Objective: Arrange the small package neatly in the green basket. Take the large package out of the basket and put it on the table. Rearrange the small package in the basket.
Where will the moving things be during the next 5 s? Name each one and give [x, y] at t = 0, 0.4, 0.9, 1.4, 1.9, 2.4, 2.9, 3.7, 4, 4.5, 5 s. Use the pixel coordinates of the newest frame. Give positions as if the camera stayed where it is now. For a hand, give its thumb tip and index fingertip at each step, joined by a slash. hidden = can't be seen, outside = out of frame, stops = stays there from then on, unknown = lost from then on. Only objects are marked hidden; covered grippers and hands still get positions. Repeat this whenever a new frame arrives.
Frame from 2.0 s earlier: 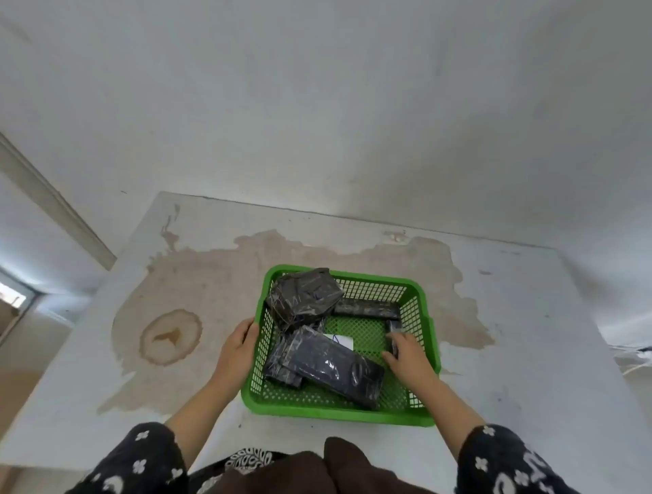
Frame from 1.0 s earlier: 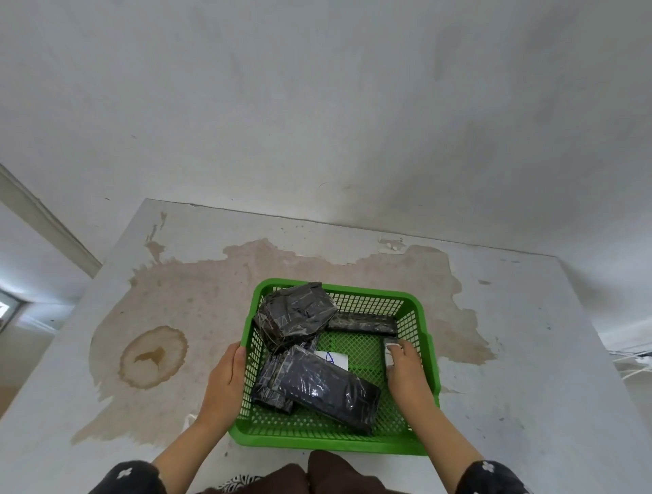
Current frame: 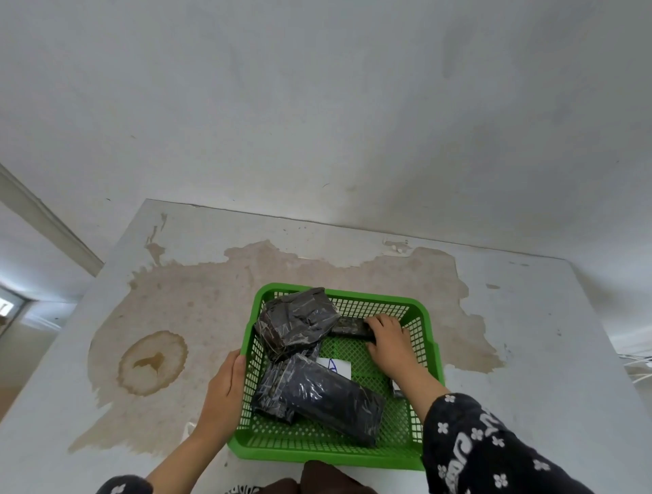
long thin black package with A label: [359, 328] [368, 310] [404, 305] [368, 322] [364, 328] [372, 334] stops
chunky black package with A label: [296, 320] [296, 320] [296, 320] [296, 320] [296, 320] [291, 321] [339, 317] [480, 342] [476, 359] [480, 364] [480, 364]
tiny black package with A label: hidden hidden hidden hidden hidden hidden hidden [287, 334] [295, 337] [302, 333] [311, 328]
left hand: [244, 356]/[259, 352] [245, 355]/[261, 353] [244, 355]/[260, 352] [244, 355]/[261, 353] [244, 356]/[260, 354] [244, 355]/[260, 354] [280, 337]/[269, 304] [345, 327]/[335, 306] [306, 334]/[303, 322] [285, 314]/[281, 302] [283, 307]/[287, 314]
right hand: [369, 341]/[366, 318] [392, 321]/[380, 303] [392, 326]/[403, 297] [377, 336]/[368, 307] [366, 341]/[368, 322] [307, 346]/[302, 315] [364, 307]/[365, 290] [472, 369]/[500, 344] [462, 380]/[481, 365] [433, 376]/[441, 352] [434, 376]/[439, 353]

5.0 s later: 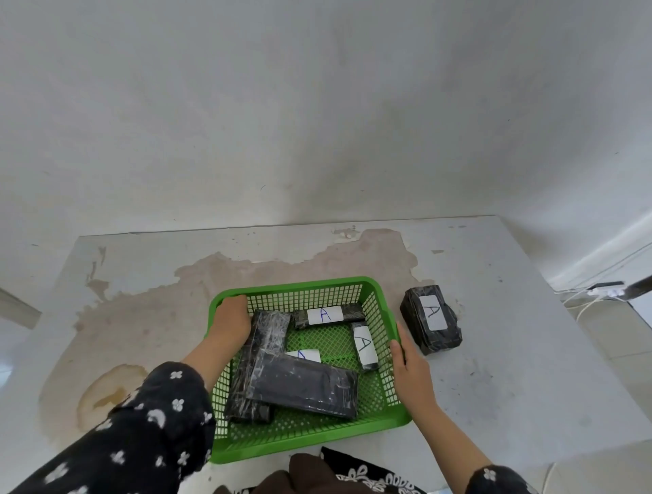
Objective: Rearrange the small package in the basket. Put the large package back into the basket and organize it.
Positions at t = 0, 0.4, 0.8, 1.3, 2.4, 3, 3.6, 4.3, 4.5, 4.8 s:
tiny black package with A label: [259, 319] [263, 311] [310, 348] [372, 347] [372, 394] [368, 399] stops
large flat black package with blue A label: [303, 383] [303, 383] [303, 383] [303, 383] [303, 383] [295, 386] [324, 318] [293, 369] [306, 327] [313, 315]
left hand: [241, 312]/[245, 317] [251, 306]/[259, 292] [301, 334]/[305, 325] [288, 341]/[292, 332] [216, 357]/[211, 335] [217, 356]/[213, 337] [304, 328]/[290, 298] [284, 366]/[293, 324] [264, 302]/[261, 285] [253, 282]/[269, 280]
right hand: [392, 340]/[394, 318] [394, 345]/[400, 327] [316, 380]/[314, 317] [371, 366]/[363, 318] [387, 369]/[374, 369] [302, 422]/[302, 354] [351, 309]/[319, 311] [355, 321]/[346, 299] [372, 305]/[370, 282] [374, 322]/[379, 291]

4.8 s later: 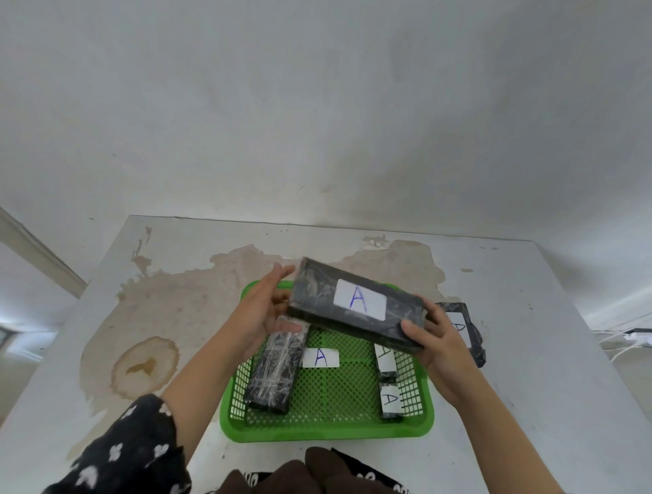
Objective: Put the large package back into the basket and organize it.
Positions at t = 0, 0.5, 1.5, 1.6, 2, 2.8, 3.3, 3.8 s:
large flat black package with blue A label: [359, 304] [398, 297] [299, 331] [301, 331] [300, 339] stops
large crinkly wrapped package with black A label: [277, 365] [288, 348] [234, 324] [233, 324] [256, 320] [335, 330] [316, 346] [313, 359]
left hand: [290, 273]/[303, 273] [311, 359]/[288, 315] [262, 331]/[227, 288] [261, 331]/[226, 287] [277, 328]/[246, 280] [293, 329]/[287, 306] [335, 321]/[332, 266] [279, 352]/[257, 357]
right hand: [402, 327]/[408, 298] [428, 324]/[452, 312] [334, 341]/[350, 332] [335, 342]/[350, 334] [349, 327]/[361, 323] [375, 320]/[382, 330] [333, 308]/[332, 278] [353, 362]/[364, 353]

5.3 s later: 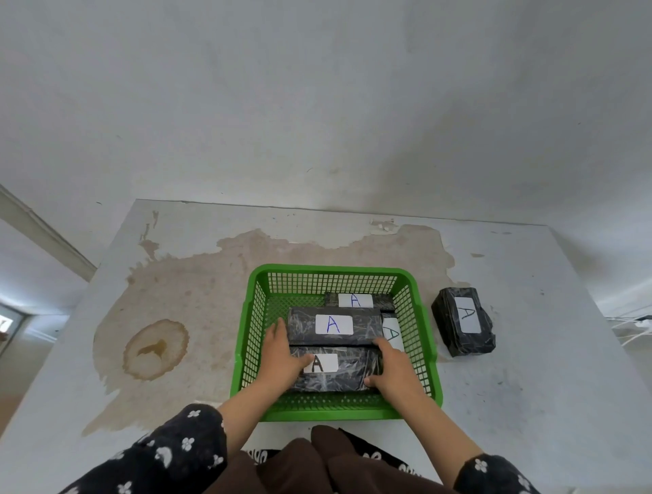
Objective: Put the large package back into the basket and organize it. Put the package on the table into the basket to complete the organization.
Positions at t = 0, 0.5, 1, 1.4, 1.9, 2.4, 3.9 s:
chunky black package with A label: [464, 321] [464, 321] [464, 321] [464, 321] [464, 321] [460, 316] [296, 303]
large crinkly wrapped package with black A label: [332, 369] [340, 367] [341, 369] [340, 382] stops
left hand: [314, 352]/[278, 314] [311, 364]/[282, 331] [312, 361]/[280, 321] [308, 349]/[280, 319] [303, 352]/[290, 320] [281, 307]/[285, 294] [295, 309]/[295, 277]
right hand: [361, 379]/[371, 340] [382, 371]/[385, 348] [378, 361]/[383, 340] [382, 349]/[386, 334] [373, 347]/[380, 324] [450, 321]/[484, 311] [313, 317]/[300, 282]

